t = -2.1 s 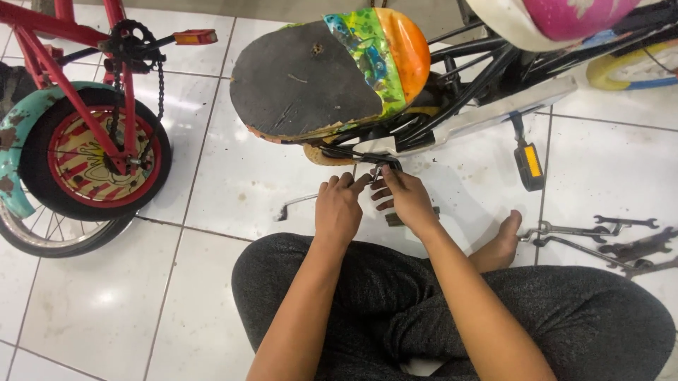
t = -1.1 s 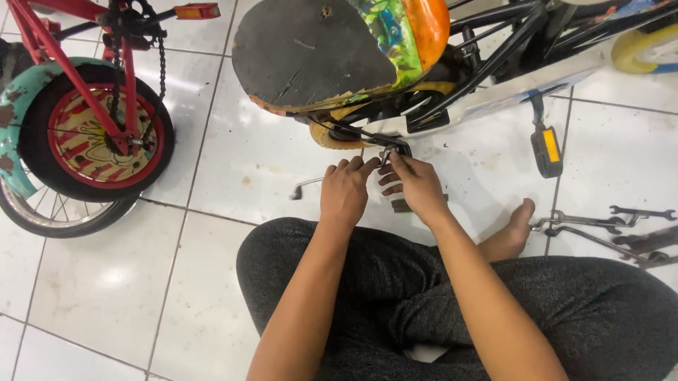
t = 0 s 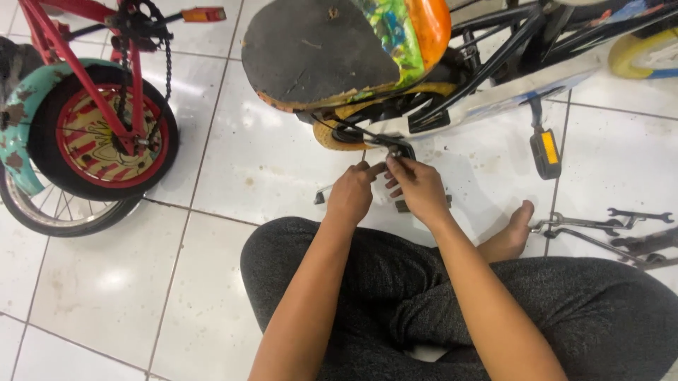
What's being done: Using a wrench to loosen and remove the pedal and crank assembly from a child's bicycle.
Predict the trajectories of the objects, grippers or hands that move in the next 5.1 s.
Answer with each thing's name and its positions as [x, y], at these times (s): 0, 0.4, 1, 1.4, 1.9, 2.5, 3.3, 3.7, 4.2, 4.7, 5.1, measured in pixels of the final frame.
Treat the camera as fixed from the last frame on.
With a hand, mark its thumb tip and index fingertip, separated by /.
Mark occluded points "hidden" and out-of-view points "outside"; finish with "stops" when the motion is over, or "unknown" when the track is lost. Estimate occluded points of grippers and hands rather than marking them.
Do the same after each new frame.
silver offset ring wrench: [352, 179] [332, 177] [342, 177] [335, 174] [350, 184] [355, 183] [353, 180] [341, 171] [348, 174] [353, 185] [339, 169]
right hand: [389, 160]/[390, 164] [387, 160]/[383, 169] [383, 157]/[382, 174] [385, 163]/[380, 177] [384, 163]/[389, 176] [385, 159]/[395, 171] [387, 161]/[394, 169] [391, 155]/[385, 175] [398, 156]/[392, 175] [386, 156]/[386, 175] [399, 159]/[383, 170]

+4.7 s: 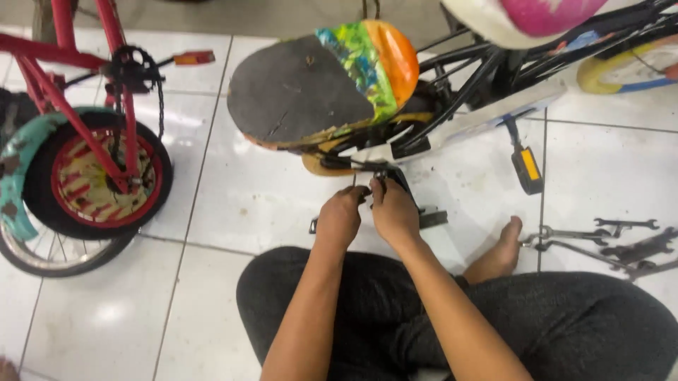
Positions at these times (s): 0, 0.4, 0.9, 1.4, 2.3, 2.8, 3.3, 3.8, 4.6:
silver offset ring wrench: [345, 205] [330, 191] [348, 205] [324, 188] [341, 199] [335, 197] [350, 207] [338, 197] [332, 200]

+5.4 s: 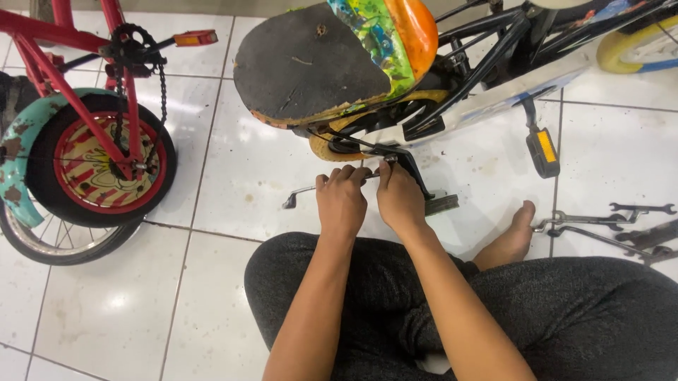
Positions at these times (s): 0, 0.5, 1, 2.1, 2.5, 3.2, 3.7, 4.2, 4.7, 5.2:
silver offset ring wrench: [338, 183] [336, 189] [349, 184] [335, 185] [349, 191] [333, 186] [353, 190] [343, 200] [348, 193] [354, 186]
left hand: [359, 178]/[367, 173] [358, 183]/[367, 175] [361, 183]/[371, 173] [363, 180]/[368, 176] [362, 187]/[371, 170] [360, 183]/[363, 169] [366, 190]/[359, 164] [372, 183]/[362, 173] stops
right hand: [382, 160]/[382, 175] [386, 166]/[381, 185] [382, 164]/[388, 171] [390, 162]/[377, 184] [387, 166]/[383, 179] [386, 164]/[373, 180] [387, 165]/[383, 181] [395, 161]/[384, 186] [396, 165]/[389, 182] [387, 164]/[388, 181]

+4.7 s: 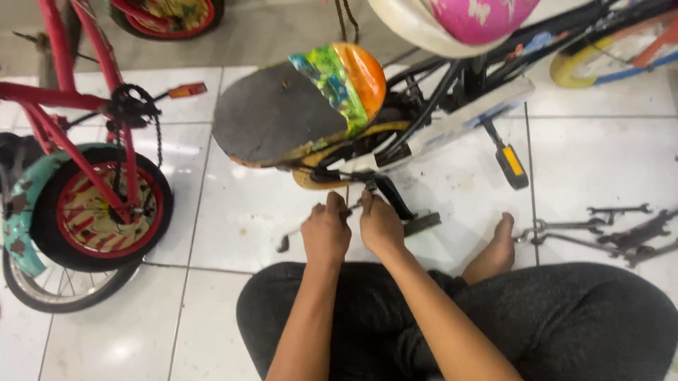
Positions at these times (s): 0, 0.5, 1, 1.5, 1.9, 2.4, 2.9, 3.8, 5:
silver offset ring wrench: [326, 221] [333, 214] [317, 210] [321, 227] [332, 216] [309, 219] [331, 225] stops
left hand: [348, 210]/[340, 209] [347, 210]/[341, 206] [335, 209]/[337, 213] [342, 216]/[333, 209] [322, 217]/[307, 221] [301, 222]/[284, 231] [331, 225]/[314, 230] [325, 228]/[311, 232] [316, 231]/[310, 234]
right hand: [369, 191]/[366, 208] [360, 191]/[364, 206] [362, 188]/[360, 207] [360, 192]/[361, 207] [377, 196]/[366, 215] [371, 185]/[365, 188] [370, 183]/[372, 187] [363, 187]/[375, 187] [371, 182]/[359, 192]

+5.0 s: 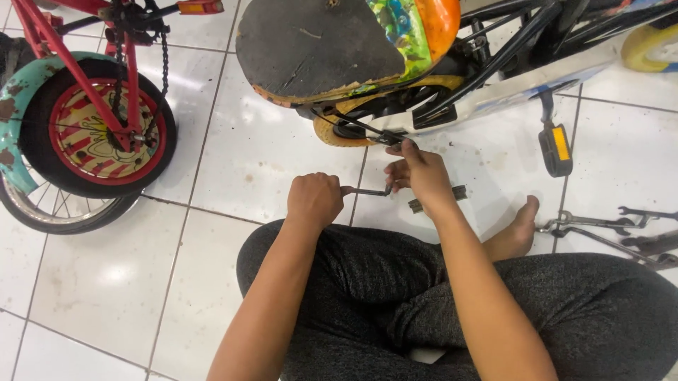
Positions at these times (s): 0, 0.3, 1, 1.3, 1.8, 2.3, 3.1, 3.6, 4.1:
right hand: [405, 143]/[388, 153] [391, 153]/[402, 154] [403, 160]/[391, 158] [407, 154]/[399, 152] [412, 159]/[395, 152] [413, 152]/[395, 151] [399, 154]/[390, 184] [392, 164]/[399, 155] [388, 167]/[394, 151]

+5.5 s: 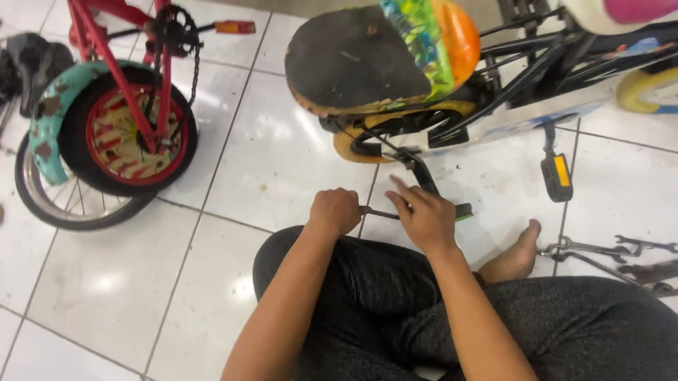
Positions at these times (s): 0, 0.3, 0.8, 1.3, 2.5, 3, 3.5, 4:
right hand: [386, 193]/[390, 182] [376, 205]/[390, 188] [402, 189]/[413, 168] [386, 198]/[384, 196] [417, 164]/[400, 173] [413, 157]/[402, 174] [415, 159]/[399, 174] [414, 160]/[404, 185]

